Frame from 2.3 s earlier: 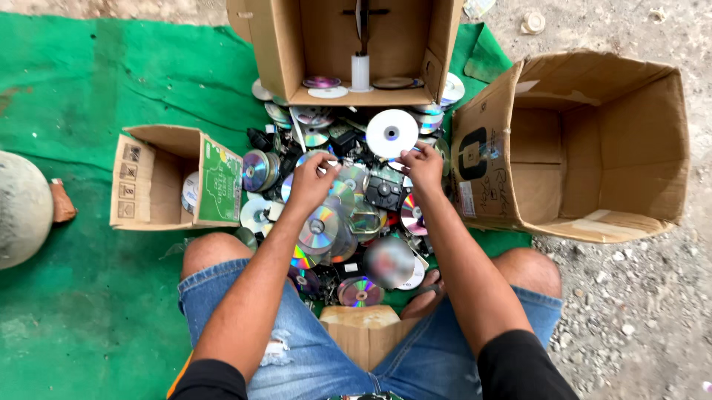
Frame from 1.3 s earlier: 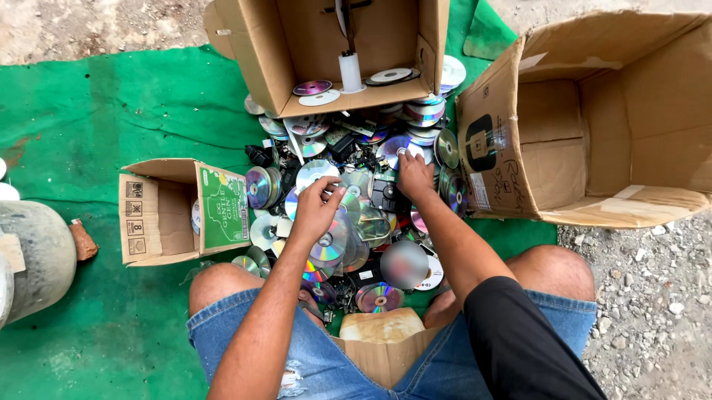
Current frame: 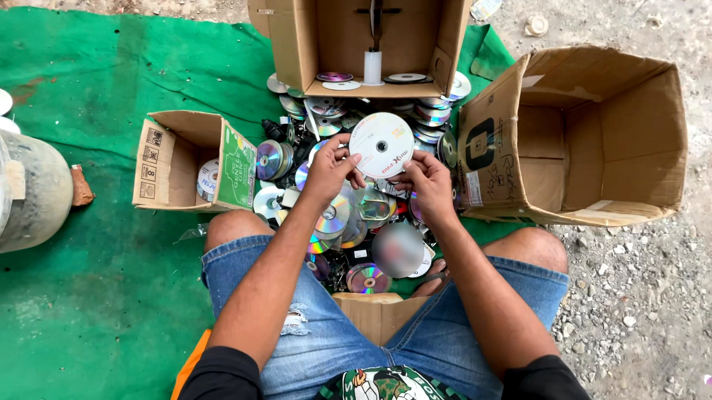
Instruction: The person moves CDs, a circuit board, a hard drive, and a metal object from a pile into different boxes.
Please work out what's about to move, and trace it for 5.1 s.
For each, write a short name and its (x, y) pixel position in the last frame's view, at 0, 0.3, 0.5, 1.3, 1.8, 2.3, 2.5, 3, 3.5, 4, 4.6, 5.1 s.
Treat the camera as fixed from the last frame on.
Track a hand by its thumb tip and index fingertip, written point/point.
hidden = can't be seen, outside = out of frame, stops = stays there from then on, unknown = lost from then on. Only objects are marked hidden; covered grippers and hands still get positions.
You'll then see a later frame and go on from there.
white CD with red lettering: (382, 146) (382, 141) (388, 160) (439, 125) (529, 154) (506, 155) (509, 156) (509, 156) hidden hidden hidden hidden
blue CD with landscape picture: (320, 153) (320, 153) (320, 153) (320, 153) (320, 153) (320, 153) (320, 153) (320, 153) (320, 153) (345, 160) (386, 150) (391, 147)
left hand: (359, 156)/(361, 140) (358, 150)/(360, 133) (364, 153)/(368, 149) (359, 157)/(355, 143) (355, 188)/(349, 177) (353, 190)/(348, 180) (354, 184)/(349, 175) (354, 168)/(351, 159) (325, 133)/(327, 130) (320, 127)/(322, 125) (365, 157)/(357, 141) (371, 161)/(375, 150)
right hand: (408, 164)/(404, 154) (404, 161)/(401, 150) (402, 162)/(400, 155) (437, 145)/(444, 131) (530, 166)/(531, 161) (501, 170)/(501, 165) (514, 166)/(514, 166) (473, 122)/(470, 117) (357, 179)/(350, 172) (344, 177)/(338, 167) (411, 160)/(408, 154) (412, 152)/(406, 144)

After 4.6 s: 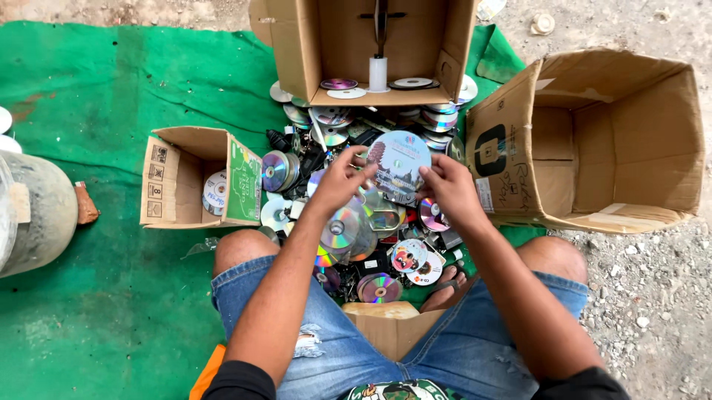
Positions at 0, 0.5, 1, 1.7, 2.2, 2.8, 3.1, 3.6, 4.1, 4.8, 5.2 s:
blue CD with landscape picture: (398, 161) (398, 158) (400, 164) (381, 141) (338, 100) (338, 82) stops
white CD with colored dots: (320, 184) (320, 184) (320, 184) (320, 184) (320, 184) (320, 184) (339, 183) (395, 156) (399, 155) (405, 164) (386, 149)
left hand: (376, 168)/(366, 151) (382, 172)/(386, 160) (378, 160)/(389, 162) (367, 157)/(365, 153) (332, 113)/(329, 110) (342, 169)/(338, 155) (355, 199)/(339, 172) (361, 158)/(367, 161) (370, 157)/(372, 157) (373, 160)/(388, 164) (369, 166)/(367, 158)
right hand: (423, 169)/(419, 163) (424, 162)/(417, 154) (435, 170)/(423, 162) (426, 161)/(426, 144) (420, 170)/(417, 158) (413, 175)/(409, 164) (415, 176)/(412, 164) (412, 167)/(413, 141) (414, 162)/(421, 139) (427, 168)/(420, 167) (421, 160)/(427, 137)

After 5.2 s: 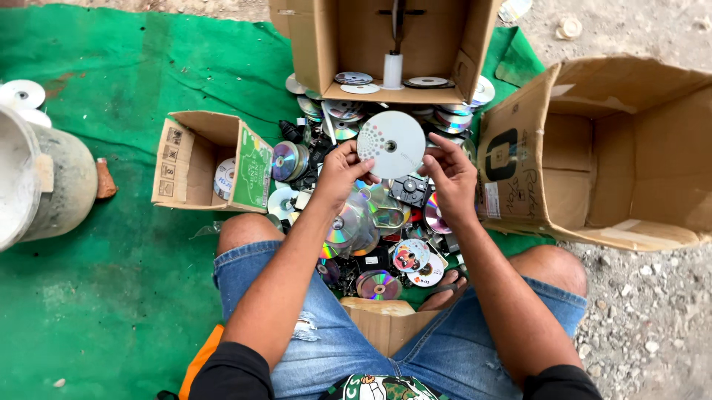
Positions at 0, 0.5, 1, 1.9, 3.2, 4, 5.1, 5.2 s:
white CD with colored dots: (390, 144) (199, 148) (218, 174) (231, 176) stops
gray CD with black label band: (339, 223) (339, 223) (339, 223) hidden (413, 158) (402, 165) (360, 90) (365, 77)
left hand: (374, 161)/(373, 153) (194, 164)/(192, 156) (208, 172)/(200, 165) (367, 163)/(366, 143) (392, 173)/(387, 170) (385, 163)/(382, 161) (347, 106)/(339, 105) (346, 111)/(339, 114)
right hand: (426, 158)/(433, 135) (394, 186)/(391, 175) (377, 208)/(374, 196) (350, 235)/(342, 215) (439, 174)/(428, 168) (419, 167)/(421, 157) (433, 181)/(432, 168) (432, 181)/(430, 169)

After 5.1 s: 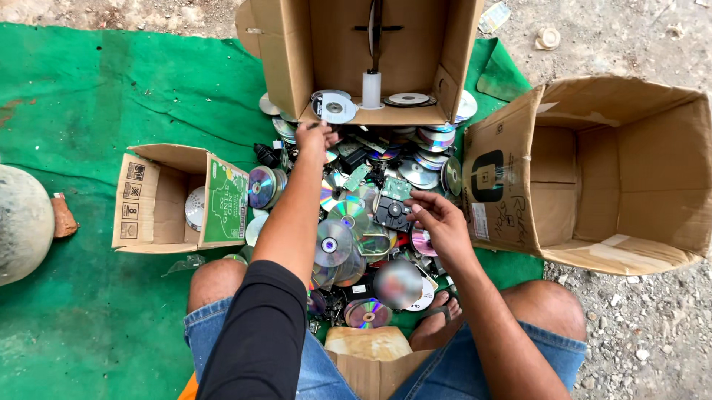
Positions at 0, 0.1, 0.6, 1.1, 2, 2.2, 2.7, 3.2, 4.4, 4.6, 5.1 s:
gray CD with black label band: (335, 107) (339, 91) stops
purple and white printed CD: (329, 244) (329, 244) (329, 244) (334, 241) (415, 200) (402, 190) (407, 184) (408, 183) (635, 128) (536, 179) (507, 174)
left hand: (323, 121)/(315, 120) (322, 126)/(315, 129) (350, 170)/(346, 164) (353, 202)/(354, 195) (384, 204)/(388, 188) (372, 196)/(377, 182) (376, 192)/(380, 183) (380, 192)/(382, 188) (354, 200)/(356, 195) (356, 216)/(357, 210) (365, 228)/(360, 222)
right hand: (414, 207)/(412, 192) (413, 207)/(411, 194) (371, 252)/(366, 237) (338, 247)/(330, 236) (432, 206)/(426, 196) (418, 198)/(414, 184) (422, 196)/(423, 181) (419, 196)/(422, 186) (618, 155)/(645, 146) (539, 196)/(543, 186) (527, 180)/(536, 173)

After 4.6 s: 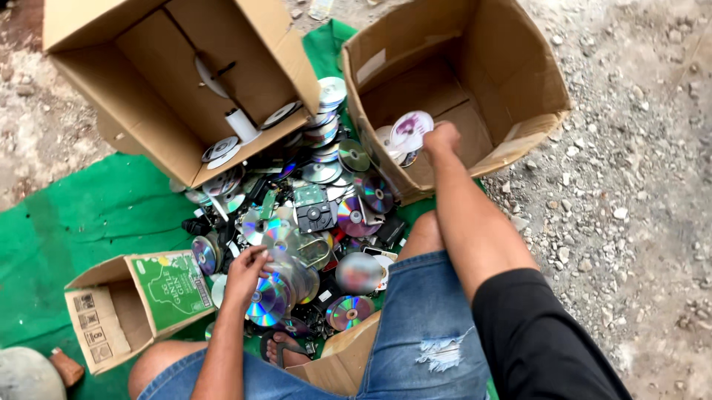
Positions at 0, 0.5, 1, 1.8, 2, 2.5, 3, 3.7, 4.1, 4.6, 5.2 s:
purple and white printed CD: (412, 131) (391, 139) (391, 139) hidden hidden hidden hidden hidden hidden hidden hidden
Maxtor hard drive: (313, 209) (313, 209) (313, 209) (283, 203) (265, 209) (240, 213) (248, 237) (241, 207) (242, 210) (115, 253) (99, 329)
left hand: (265, 254)/(268, 247) (282, 259)/(280, 255) (263, 246)/(265, 238) (242, 229)/(234, 220) (240, 239)/(210, 213) (222, 240)/(189, 218) (214, 249)/(217, 256) (242, 238)/(200, 208) (242, 236)/(223, 217) (117, 275)/(97, 271) (94, 340)/(76, 333)
right hand: (429, 141)/(429, 130) (413, 133)/(420, 122) (301, 139)/(300, 130) (276, 196)/(275, 204) (279, 214)/(255, 222) (257, 224)/(244, 210) (252, 224)/(229, 234) (254, 219)/(251, 195) (251, 228)/(250, 200) (272, 208)/(266, 191) (289, 217)/(287, 207)

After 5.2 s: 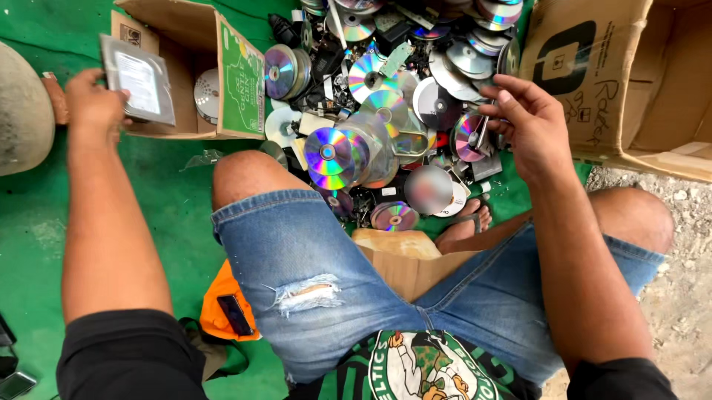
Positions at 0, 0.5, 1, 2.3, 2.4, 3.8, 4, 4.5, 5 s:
Maxtor hard drive: (138, 81) (197, 96) stops
U-shaped metal piece: (481, 132) (481, 132) (481, 132) (439, 96) (447, 93) outside stops
gray CD with dark underside: (438, 103) (438, 103) (438, 103) (438, 103) (438, 103) (438, 103) (438, 103) (435, 100) (458, 64)
left hand: (131, 91)/(110, 69) (164, 103)/(154, 76) (176, 28)/outside (436, 101)/(447, 89) (440, 99)/(451, 96) (425, 115)/(421, 103) (420, 117)/(416, 106) (417, 119)/(412, 108) (427, 92)/(417, 63)
right hand: (499, 94)/(496, 80) (463, 117)/(461, 104) (408, 157)/(423, 137) (459, 104)/(464, 93) (460, 101)/(468, 90) (456, 24)/(458, 16) (436, 100)/(434, 91) (429, 133)/(421, 100) (483, 77)/(480, 58)

